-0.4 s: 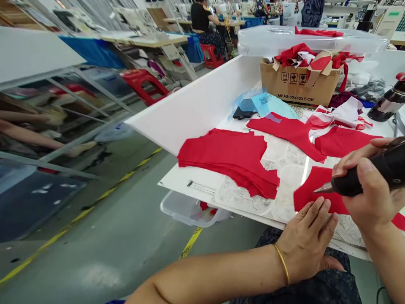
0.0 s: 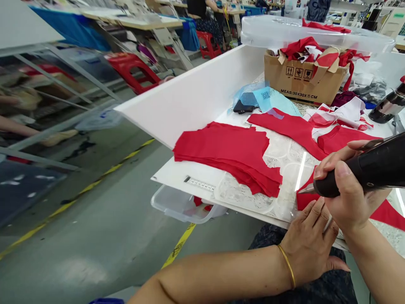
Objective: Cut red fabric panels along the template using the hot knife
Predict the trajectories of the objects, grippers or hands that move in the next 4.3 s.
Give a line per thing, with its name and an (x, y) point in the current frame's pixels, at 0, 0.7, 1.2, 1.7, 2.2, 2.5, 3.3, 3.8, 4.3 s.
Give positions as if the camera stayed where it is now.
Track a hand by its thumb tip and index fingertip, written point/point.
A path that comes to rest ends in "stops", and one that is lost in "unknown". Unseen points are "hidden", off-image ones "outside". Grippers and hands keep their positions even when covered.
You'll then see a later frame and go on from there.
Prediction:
black handheld hot knife: (370, 168) (363, 190) (372, 192) outside (402, 129) outside outside outside outside
left hand: (357, 274)/(337, 215) (364, 285)/(340, 225) (367, 275)/(340, 218) (360, 255)/(338, 203) (359, 258)/(338, 203) (360, 258)/(337, 203) (358, 249)/(342, 199) (352, 239)/(336, 196) (355, 238)/(338, 195)
right hand: (329, 161)/(348, 150) (343, 176)/(354, 162) (356, 175)/(368, 162) (356, 124)/(370, 121) (353, 128)/(359, 133) (348, 135)/(356, 140) (367, 134)/(373, 135) (368, 129)/(379, 128) (392, 129)/(401, 132)

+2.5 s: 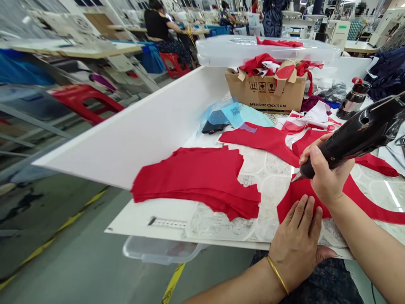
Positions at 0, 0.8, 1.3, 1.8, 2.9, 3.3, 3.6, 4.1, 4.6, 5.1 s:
black handheld hot knife: (354, 137) (378, 134) (371, 126) (394, 126) outside outside outside (388, 193) outside outside
left hand: (346, 265)/(320, 208) (344, 255)/(323, 204) (339, 242)/(319, 200) (341, 242)/(320, 200) unknown
right hand: (307, 145)/(317, 147) (322, 142)/(329, 142) (328, 133)/(338, 130) (348, 131)/(357, 131) (367, 135)/(377, 138) (359, 173)/(368, 165) (345, 187)/(358, 175) (329, 192)/(344, 181) (362, 182)/(375, 177) outside

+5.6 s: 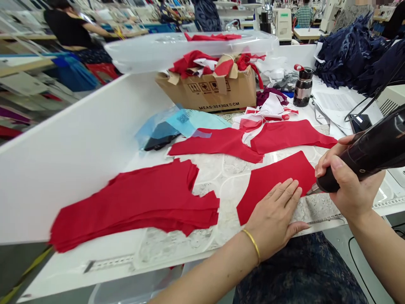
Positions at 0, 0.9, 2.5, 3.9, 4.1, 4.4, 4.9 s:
black handheld hot knife: (370, 152) outside (349, 153) stops
red fabric panel: (282, 179) (282, 179) (288, 182) (157, 196) (128, 198) stops
left hand: (311, 227)/(303, 190) (318, 222)/(312, 183) (247, 198)/(242, 203) (129, 196)/(140, 195) (231, 169)/(234, 170) (259, 156)/(262, 159) (260, 151)/(260, 154)
right hand: (324, 155)/(337, 145) (355, 149)/(369, 142) (337, 181)/(339, 169) unknown

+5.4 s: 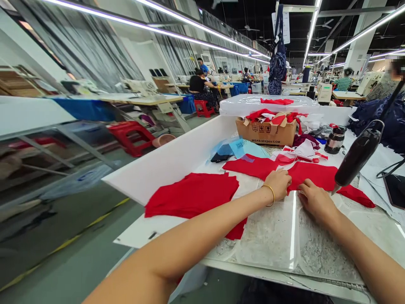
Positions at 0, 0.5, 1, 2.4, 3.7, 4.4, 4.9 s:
red fabric panel: (320, 177) (317, 177) (315, 178) (295, 234) stops
sheer red mesh panel: hidden hidden hidden (316, 178) (310, 175) (290, 205) (283, 280)
left hand: (291, 189)/(289, 184) (287, 189)/(290, 187) (284, 173)/(286, 179) (264, 229)/(272, 221) (282, 191)/(283, 192) (263, 193)/(263, 198) (271, 243)/(261, 245)
right hand: (300, 193)/(297, 193) (301, 186)/(298, 188) (307, 185)/(304, 186) (364, 226)/(356, 224) (290, 194)/(287, 192) (313, 217)/(310, 220) (364, 238)/(370, 242)

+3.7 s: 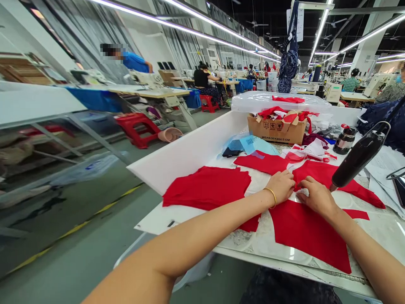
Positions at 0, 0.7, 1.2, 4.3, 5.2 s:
black handheld hot knife: (359, 156) (359, 156) (359, 156) outside outside
sheer red mesh panel: (320, 174) (303, 201) (298, 270) (305, 226) (305, 226)
left hand: (293, 188)/(293, 189) (275, 188)/(275, 193) (288, 235)/(277, 237) outside/(340, 251) (340, 300)/(339, 252)
right hand: (301, 191)/(297, 189) (332, 212)/(328, 214) (378, 235)/(382, 239) (393, 202)/(404, 198) (387, 227)/(390, 221)

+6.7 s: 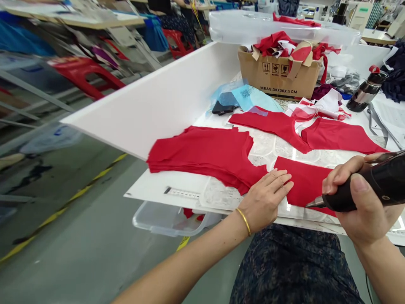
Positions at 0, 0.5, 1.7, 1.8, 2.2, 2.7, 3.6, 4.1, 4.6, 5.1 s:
black handheld hot knife: (373, 183) (399, 202) outside outside (367, 121) (329, 97) (328, 123) (340, 142) (349, 152) (368, 110)
left hand: (275, 193)/(295, 185) (274, 192)/(295, 183) (274, 188)/(293, 183) (274, 189)/(292, 183) (273, 196)/(291, 185) (277, 199)/(290, 188) (279, 205)/(291, 198) (283, 212)/(290, 207) (283, 215)/(293, 210) (301, 189)/(302, 179)
right hand: (351, 174)/(361, 159) (393, 182)/outside outside outside (322, 126)/(330, 131) (290, 103)/(311, 104) (293, 127)/(294, 134) (307, 140)/(313, 134) (320, 148)/(325, 141) (327, 112)/(336, 119)

